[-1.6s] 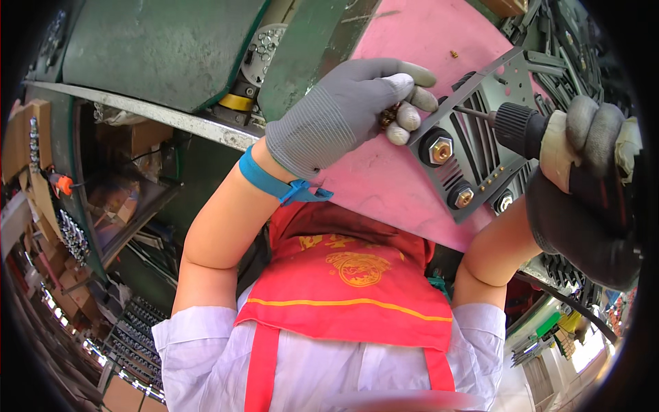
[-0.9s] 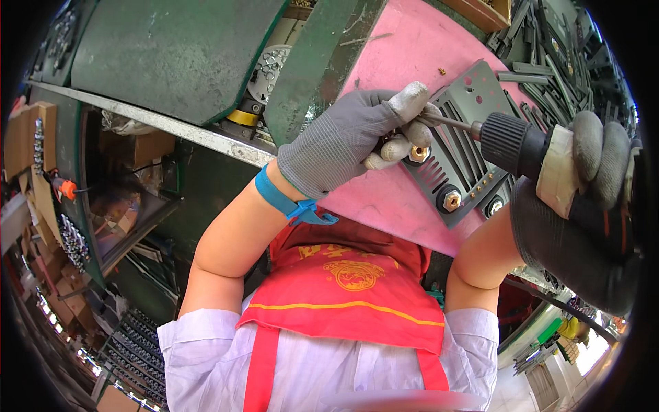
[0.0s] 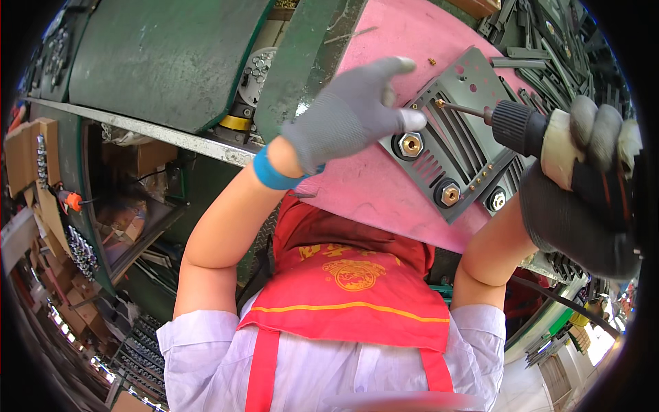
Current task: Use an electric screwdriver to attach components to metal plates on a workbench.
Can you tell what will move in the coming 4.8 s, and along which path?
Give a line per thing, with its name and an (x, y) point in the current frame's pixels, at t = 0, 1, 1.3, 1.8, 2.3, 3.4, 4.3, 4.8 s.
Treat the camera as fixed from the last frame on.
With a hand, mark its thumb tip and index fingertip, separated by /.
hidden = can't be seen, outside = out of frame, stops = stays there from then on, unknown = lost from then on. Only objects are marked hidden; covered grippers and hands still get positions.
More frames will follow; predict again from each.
orange electric screwdriver: (577, 152) (541, 154) (529, 145) (510, 122) (555, 165) (555, 175) (566, 178) (556, 142)
gray vented plate with two brass terminals: (458, 139) (458, 156) (457, 158) (453, 159) (458, 155) stops
left hand: (417, 112)/(411, 74) (417, 141)/(419, 115) (418, 139)/(417, 116) (420, 141)/(419, 117) (406, 104)/(419, 98) (410, 75)/(431, 126) (417, 89)/(440, 114) (427, 138)/(429, 103)
right hand: (622, 208)/(607, 138) (609, 178)/(570, 124) (596, 131)/(536, 78) (578, 123)/(508, 97) (611, 243)/(582, 182) (607, 235)/(565, 165) (605, 243)/(574, 174) (616, 187)/(574, 129)

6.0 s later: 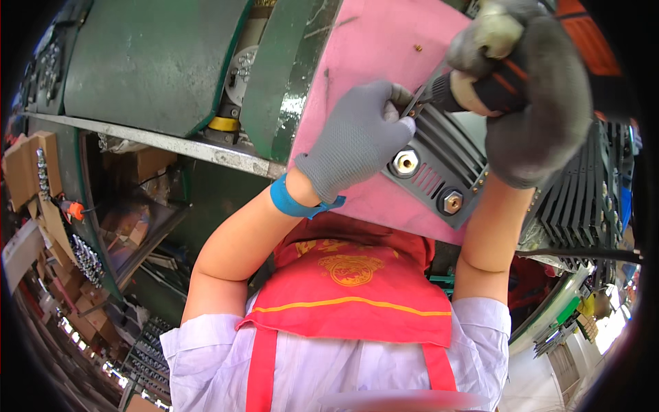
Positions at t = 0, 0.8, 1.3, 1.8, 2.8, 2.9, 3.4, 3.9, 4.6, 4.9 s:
orange electric screwdriver: (525, 82) (604, 100) (614, 124) (616, 144) (630, 145) (627, 142) hidden (551, 93) (529, 89) (542, 69)
gray vented plate with two brass terminals: (445, 144) (471, 193) (471, 193) (471, 193) (451, 161) (447, 158) (441, 139) (442, 137) (445, 145) (447, 135)
left hand: (411, 122)/(409, 104) (357, 86)/(378, 74) (368, 78)/(391, 101) (366, 70)/(385, 100) (400, 119)/(392, 80) (397, 124)/(394, 83) (401, 120)/(403, 80) (405, 121)/(410, 85) (409, 120)/(412, 93) (412, 114)/(414, 84)
right hand: (546, 47)/(491, 37) (512, 56)/(538, 23) (530, 68)/(553, 65) (537, 85)/(560, 75) (576, 79)/(590, 82) (570, 78)/(583, 84) (590, 75)/(557, 62) (615, 103)/(544, 44) (573, 72)/(505, 53) (566, 58)/(504, 37)

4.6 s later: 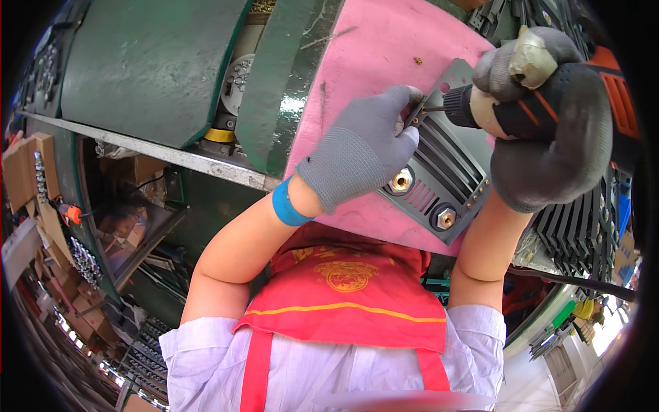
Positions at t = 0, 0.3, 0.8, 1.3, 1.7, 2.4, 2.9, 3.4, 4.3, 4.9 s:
orange electric screwdriver: (546, 108) (562, 90) (626, 236) (603, 235) (619, 289) hidden (599, 303) (590, 283) (591, 261) (578, 232)
gray vented plate with two brass terminals: (450, 154) (452, 144) (427, 136) (364, 78) (351, 86) stops
gray vented plate with two brass terminals: (544, 208) (544, 208) (544, 208) (544, 208) (544, 208) (544, 208) (544, 208) (544, 208) (526, 187) (514, 191)
handful of brass screws: hidden hidden hidden hidden (452, 123) (474, 171) (486, 205) (482, 207) (469, 183) (462, 169)
left hand: (413, 127)/(417, 99) (417, 121)/(420, 89) (378, 121)/(376, 84) (327, 78)/(352, 59) (459, 94)/(476, 100) (455, 124)/(471, 136) (508, 167)/(508, 194) (511, 165)/(505, 203) (489, 185)/(488, 151) (476, 191)/(484, 153)
right hand: (592, 94)/(523, 67) (588, 81)/(523, 50) (594, 209)/(631, 164) (578, 219)/(591, 206) (597, 278)/(609, 262) (611, 278)/(628, 246) unknown

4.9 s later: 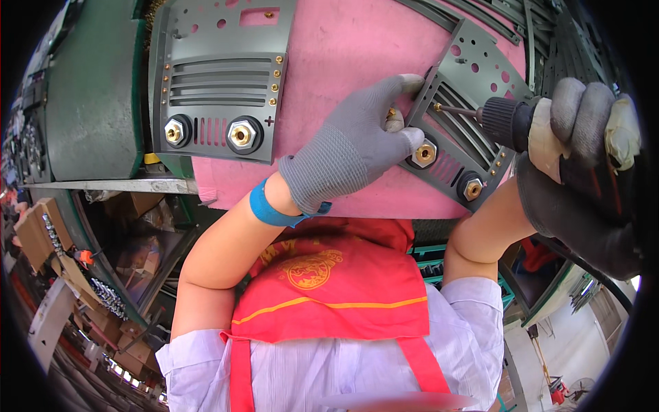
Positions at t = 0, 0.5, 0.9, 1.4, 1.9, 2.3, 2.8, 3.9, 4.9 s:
orange electric screwdriver: (579, 149) (560, 136) (545, 109) (581, 155) (587, 177) (582, 163) (582, 125) (549, 92) (600, 152)
handful of brass screws: (391, 113) hidden hidden hidden (376, 125) (378, 127) hidden hidden (377, 120)
left hand: (417, 134)/(419, 86) (417, 130)/(413, 101) (420, 126)/(413, 97) (384, 83)/(410, 84) (383, 63)/(416, 109) (386, 65)/(429, 105) (428, 125)/(421, 80) (426, 117)/(420, 86) (389, 49)/(425, 88)
right hand: (622, 217)/(597, 163) (611, 211)/(582, 166) (615, 194)/(582, 150) (615, 247)/(589, 188) (554, 161)/(553, 127) (507, 93)/(543, 103) (540, 74)/(567, 98) (535, 65)/(552, 75) (591, 92)/(590, 83)

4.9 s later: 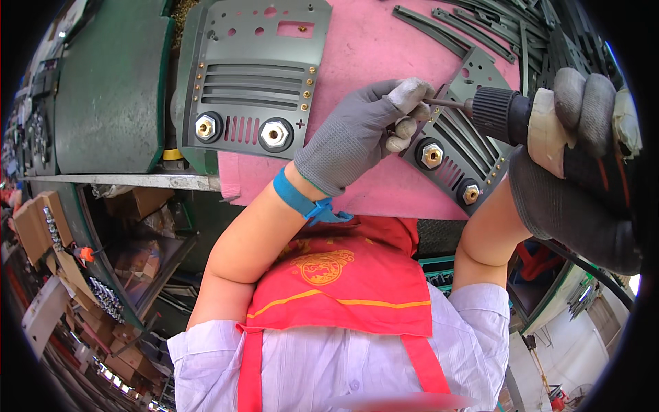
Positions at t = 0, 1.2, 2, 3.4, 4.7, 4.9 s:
orange electric screwdriver: (571, 139) (570, 127) (550, 106) (574, 145) (557, 114) (542, 90)
left hand: (406, 68)/(433, 102) (437, 125)/(436, 89) (435, 122)/(437, 96) (421, 58)/(441, 110) (443, 112)/(439, 84) (443, 112)/(440, 85)
right hand: (561, 97)/(563, 90) (581, 113)/(571, 95) (577, 111)/(560, 89) (620, 147)/(579, 83) (603, 107)/(553, 57) (586, 74)/(529, 48)

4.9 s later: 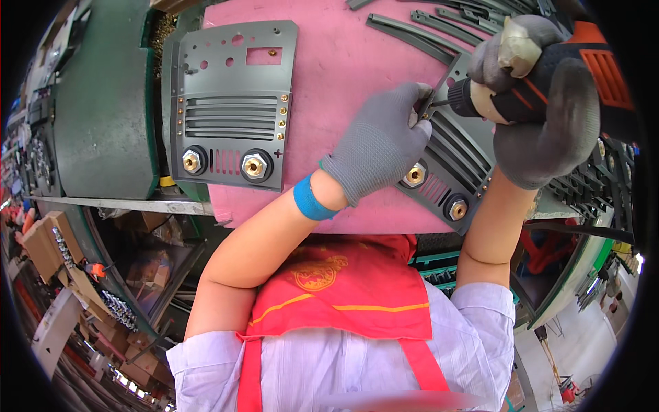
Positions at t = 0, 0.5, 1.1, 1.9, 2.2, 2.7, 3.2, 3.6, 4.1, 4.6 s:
orange electric screwdriver: (541, 88) (610, 164) hidden hidden hidden hidden hidden hidden hidden hidden
gray vented plate with two brass terminals: (456, 147) (455, 139) (441, 136) (226, 100) (224, 97) (230, 94) outside hidden outside outside
left hand: (429, 123)/(427, 92) (414, 127)/(405, 92) outside (153, 116)/(173, 92) (160, 127)/(174, 101) (147, 170)/(128, 120) (251, 67)/(242, 8) (343, 78)/(354, 52) (340, 75)/(346, 44) (292, 55)/(298, 46)

